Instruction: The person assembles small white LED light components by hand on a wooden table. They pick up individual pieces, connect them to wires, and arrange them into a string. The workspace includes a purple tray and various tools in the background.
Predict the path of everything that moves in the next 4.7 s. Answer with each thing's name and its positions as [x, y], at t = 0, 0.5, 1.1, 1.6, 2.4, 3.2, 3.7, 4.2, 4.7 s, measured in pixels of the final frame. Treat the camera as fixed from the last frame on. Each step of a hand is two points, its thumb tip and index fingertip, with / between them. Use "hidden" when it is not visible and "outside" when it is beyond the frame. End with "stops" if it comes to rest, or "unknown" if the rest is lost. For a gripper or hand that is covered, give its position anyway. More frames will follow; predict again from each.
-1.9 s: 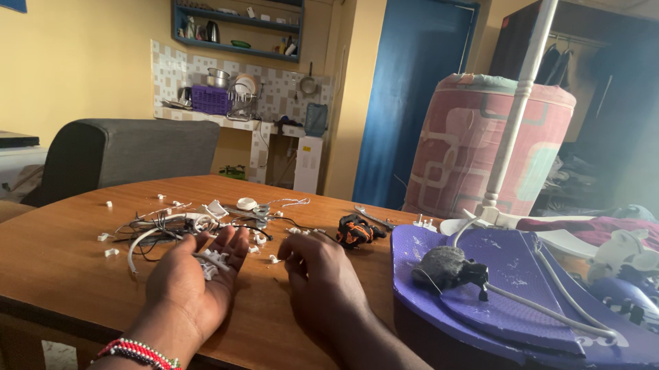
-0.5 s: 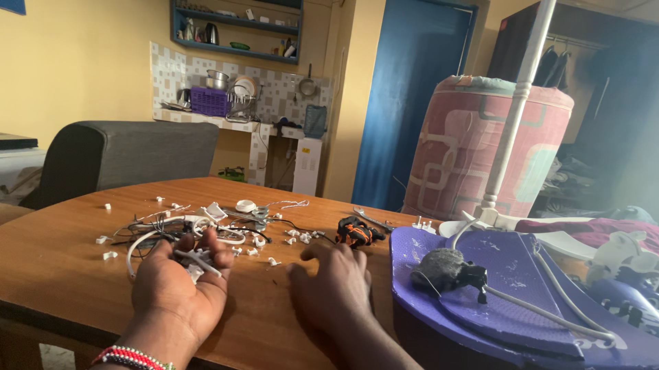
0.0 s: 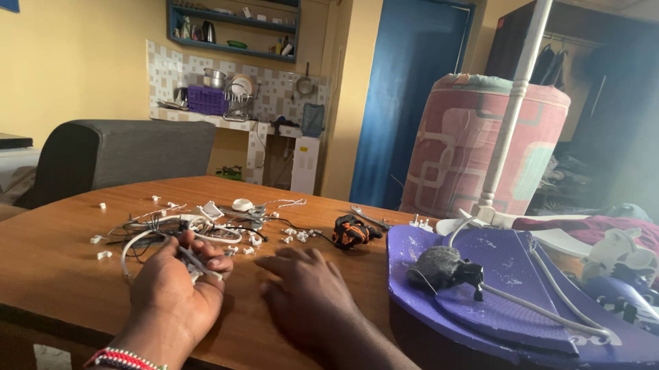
short white cable piece: [201, 264] [207, 270] [219, 271] [231, 266] [226, 276] [227, 274] stops
handful of white plastic clips: [196, 270] [197, 271] [205, 272] [221, 270] [215, 274] [215, 275] [215, 276] [216, 276] [220, 274]
left hand: [171, 239]/[189, 240] [173, 242]/[203, 236] [147, 247]/[213, 240] [189, 238]/[237, 238] [203, 236]/[219, 239] [205, 236]/[222, 237] [205, 233]/[218, 235] stops
right hand: [261, 285]/[258, 263] [266, 285]/[265, 282] [285, 274]/[286, 267] [243, 270]/[233, 257] [260, 259]/[276, 223] [269, 263]/[277, 250] [255, 258]/[276, 237] [269, 242]/[284, 230] [263, 244]/[272, 246]

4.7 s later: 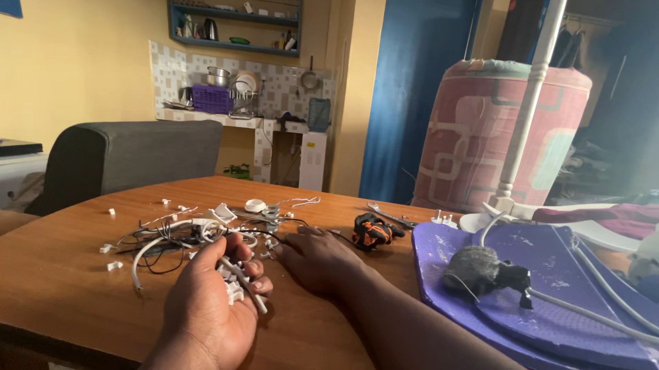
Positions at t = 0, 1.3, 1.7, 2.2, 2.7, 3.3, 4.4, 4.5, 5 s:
short white cable piece: [244, 283] [249, 293] [244, 293] [237, 292] [241, 296] [245, 295] [248, 301] stops
handful of white plastic clips: [234, 286] [239, 279] [248, 279] [227, 275] [232, 281] [237, 280] hidden hidden hidden
small cluster of white clips: [316, 240] [316, 240] [316, 240] [316, 240] [299, 284] [292, 282] stops
left hand: [221, 239]/[235, 243] [239, 235]/[247, 246] [242, 241]/[257, 252] [214, 237]/[231, 254] [217, 237]/[230, 257] [223, 239]/[237, 256] [237, 239]/[244, 259] stops
right hand: [278, 251]/[287, 252] [296, 237]/[299, 231] [255, 258]/[264, 246] [286, 277]/[302, 250] [290, 290]/[301, 279] [305, 280]/[311, 274] [320, 262]/[323, 258] [316, 267]/[321, 262] [304, 261]/[323, 263]

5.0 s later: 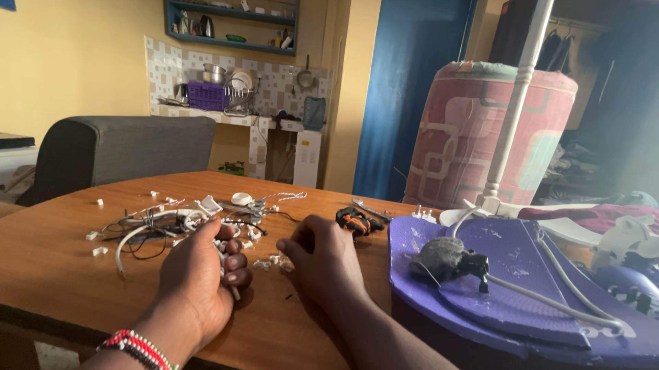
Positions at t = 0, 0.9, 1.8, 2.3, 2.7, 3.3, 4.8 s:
short white cable piece: [229, 279] [220, 259] [228, 265] [223, 264] [228, 271] [236, 274] [237, 284]
handful of white plastic clips: hidden [209, 257] [215, 261] [211, 264] [217, 264] [226, 265] [224, 267]
left hand: [220, 223]/[225, 240] [177, 228]/[213, 231] [217, 229]/[232, 230] [185, 227]/[216, 232] [203, 223]/[227, 229] [227, 225]/[235, 232] [208, 224]/[225, 236]
right hand: [282, 244]/[300, 246] [260, 232]/[251, 219] [276, 274]/[287, 248] [284, 270]/[287, 249] [284, 268]/[285, 261] [288, 266]/[295, 261] [277, 275]/[291, 255]

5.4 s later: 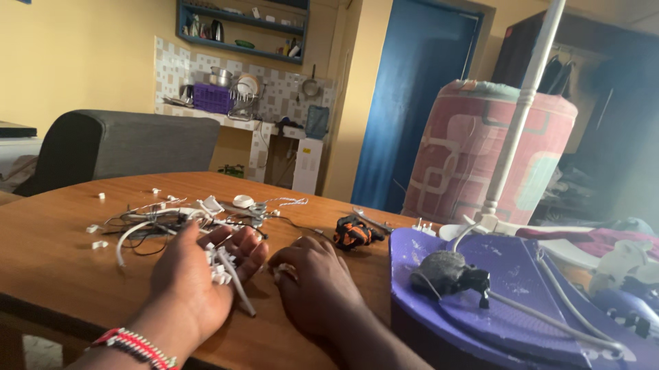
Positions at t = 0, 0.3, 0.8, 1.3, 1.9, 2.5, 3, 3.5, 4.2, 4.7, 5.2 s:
short white cable piece: [236, 281] [245, 278] [239, 276] [231, 267] [257, 259] [271, 241] [266, 245] [250, 278] [226, 269] [221, 264] [231, 264]
handful of white plastic clips: [218, 266] [220, 261] [213, 259] [212, 262] [216, 263] [221, 267] [233, 275] [237, 269] [226, 264] [220, 266] [229, 266]
left hand: [190, 224]/[224, 231] [190, 225]/[243, 230] [186, 227]/[220, 231] [198, 228]/[209, 233] [209, 223]/[226, 230] [220, 221]/[236, 231] [258, 232]/[260, 238] [244, 241]/[251, 231] [229, 227]/[229, 240] [215, 224]/[218, 238] [219, 220]/[228, 229]
right hand: [277, 275]/[274, 264] [283, 275]/[280, 274] [284, 263]/[275, 257] [248, 312]/[235, 303] [248, 306]/[244, 296] [262, 282]/[256, 275] [256, 289]/[248, 275] [267, 270]/[254, 263] [275, 254]/[276, 249] [271, 263]/[270, 257] [259, 285]/[241, 257]

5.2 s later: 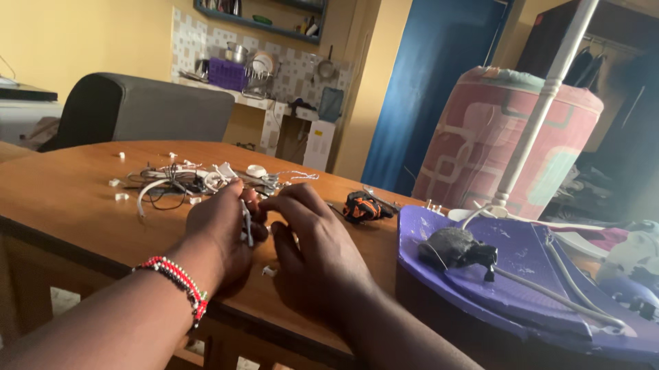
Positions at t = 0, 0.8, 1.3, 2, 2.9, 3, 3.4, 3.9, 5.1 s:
short white cable piece: [247, 222] [243, 224] [235, 225] hidden [262, 225] [267, 223] [260, 219] [258, 224] [272, 229]
handful of white plastic clips: [245, 224] [241, 220] [230, 218] hidden [259, 218] [260, 217] [258, 217] [255, 218] [272, 224]
left hand: [237, 180]/[245, 189] [243, 194]/[247, 200] [210, 183]/[228, 196] [215, 185]/[230, 184] [269, 200]/[266, 200] [266, 208]/[267, 197] [265, 203]/[270, 203] [256, 201]/[259, 204] [286, 205]/[281, 211]
right hand: [278, 233]/[262, 207] [271, 238]/[282, 229] [272, 256]/[275, 250] [300, 249]/[297, 236] [305, 249]/[304, 246] [304, 249]/[303, 246] [300, 252]/[303, 248] [300, 256]/[307, 245] [313, 228]/[287, 203]

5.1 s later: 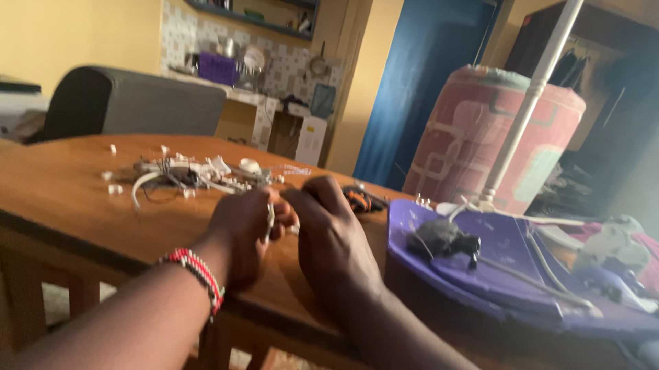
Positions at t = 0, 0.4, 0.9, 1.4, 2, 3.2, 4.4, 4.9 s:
short white cable piece: [270, 221] [275, 223] [268, 224] [269, 221] [268, 220] [271, 221] [282, 227] [267, 219]
handful of white plastic clips: [270, 216] [274, 215] [266, 216] [266, 214] [267, 213] [271, 214] [284, 217] [265, 216]
left hand: [283, 198]/[278, 203] [284, 198]/[283, 203] [276, 193]/[278, 198] [266, 192]/[272, 198] [273, 190]/[274, 198] [280, 195]/[278, 205] [299, 197]/[296, 210] [270, 190]/[272, 197]
right hand: [310, 218]/[286, 194] [303, 215]/[294, 211] [301, 222]/[276, 203] [292, 233]/[310, 201] [298, 240]/[302, 236] [330, 213]/[324, 209] [306, 215]/[304, 211] [303, 227]/[312, 208]

